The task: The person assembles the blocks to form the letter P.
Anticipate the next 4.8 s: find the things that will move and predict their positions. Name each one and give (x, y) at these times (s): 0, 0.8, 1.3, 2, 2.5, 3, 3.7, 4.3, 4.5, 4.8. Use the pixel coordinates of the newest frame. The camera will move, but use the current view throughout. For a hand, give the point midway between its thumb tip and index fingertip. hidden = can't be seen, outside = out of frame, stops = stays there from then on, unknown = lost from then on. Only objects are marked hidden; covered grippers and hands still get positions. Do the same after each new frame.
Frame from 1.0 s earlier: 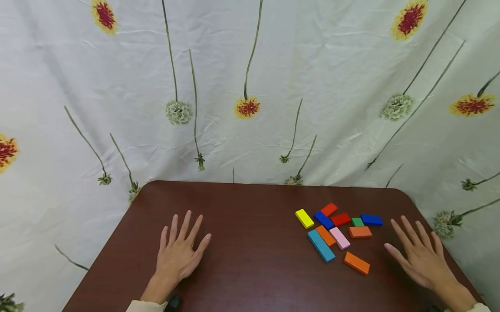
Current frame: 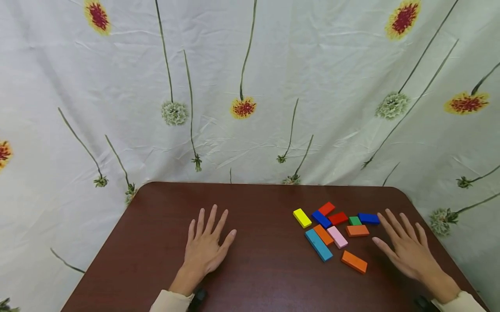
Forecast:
right hand: (366, 224) (355, 222) (346, 224) (334, 229) (329, 234) (325, 236) stops

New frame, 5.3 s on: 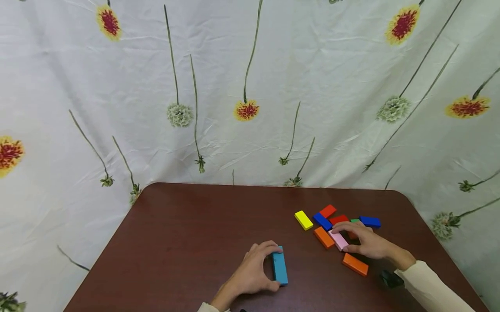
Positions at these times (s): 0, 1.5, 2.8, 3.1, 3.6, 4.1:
long light blue block: (280, 266) (243, 296) stops
pink block: (338, 240) (338, 240) (339, 236) (331, 233) (312, 232) (286, 241)
left hand: (272, 267) (236, 299) stops
right hand: (326, 240) (325, 240) (327, 236) (319, 234) (299, 233) (275, 241)

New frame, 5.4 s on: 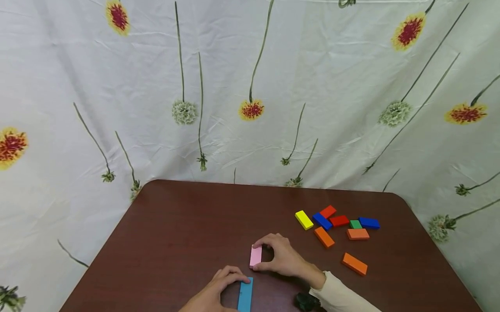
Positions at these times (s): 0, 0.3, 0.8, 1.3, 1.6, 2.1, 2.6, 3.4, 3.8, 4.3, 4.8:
right hand: (243, 257) (240, 259) (241, 255) (239, 256) (238, 258) (238, 258) (238, 259) (241, 255) (260, 239) (285, 222) (294, 219)

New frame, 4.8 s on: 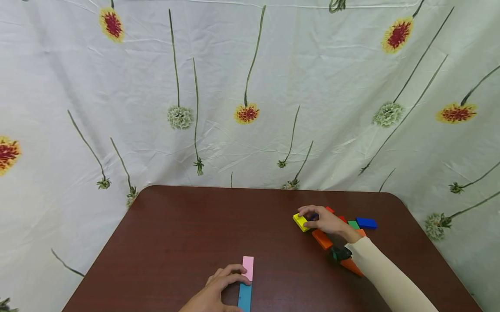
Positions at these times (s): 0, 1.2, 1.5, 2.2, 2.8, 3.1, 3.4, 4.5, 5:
yellow block: (302, 223) (300, 222) (297, 220) (278, 225) (264, 234) (258, 237) (253, 240) (250, 246) (250, 245)
right hand: (291, 221) (291, 224) (288, 222) (268, 227) (254, 235) (247, 238) (243, 241) (239, 245) (242, 241)

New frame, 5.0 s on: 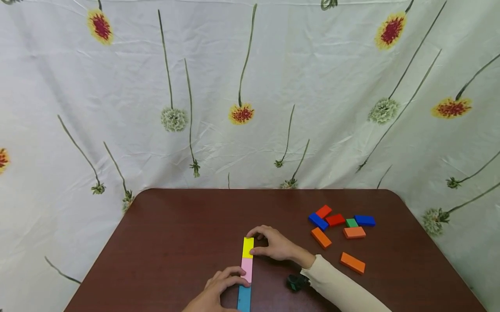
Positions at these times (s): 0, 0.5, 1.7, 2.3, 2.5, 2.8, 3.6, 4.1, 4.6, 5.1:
dark blue block: (318, 221) hidden (318, 222) (316, 221) (315, 221) (312, 217) (292, 216) (281, 219) (266, 222) (256, 226)
right hand: (240, 243) (275, 220) (308, 226) (306, 225) (305, 224) (302, 219) (281, 218) (269, 220) (255, 223) (245, 227)

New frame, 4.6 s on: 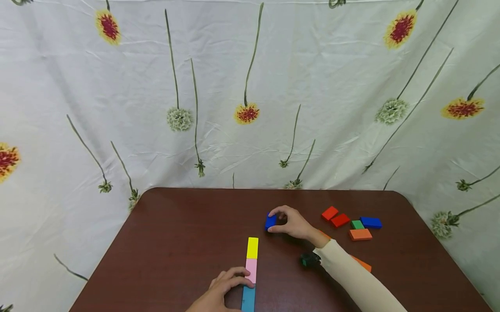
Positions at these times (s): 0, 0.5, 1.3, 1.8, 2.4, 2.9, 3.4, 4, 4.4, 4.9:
dark blue block: (270, 223) (260, 227) (255, 229) stops
right hand: (259, 223) (249, 227) (243, 229) (243, 230) (242, 230) (242, 230) (253, 221) (288, 210) (307, 210) (316, 212)

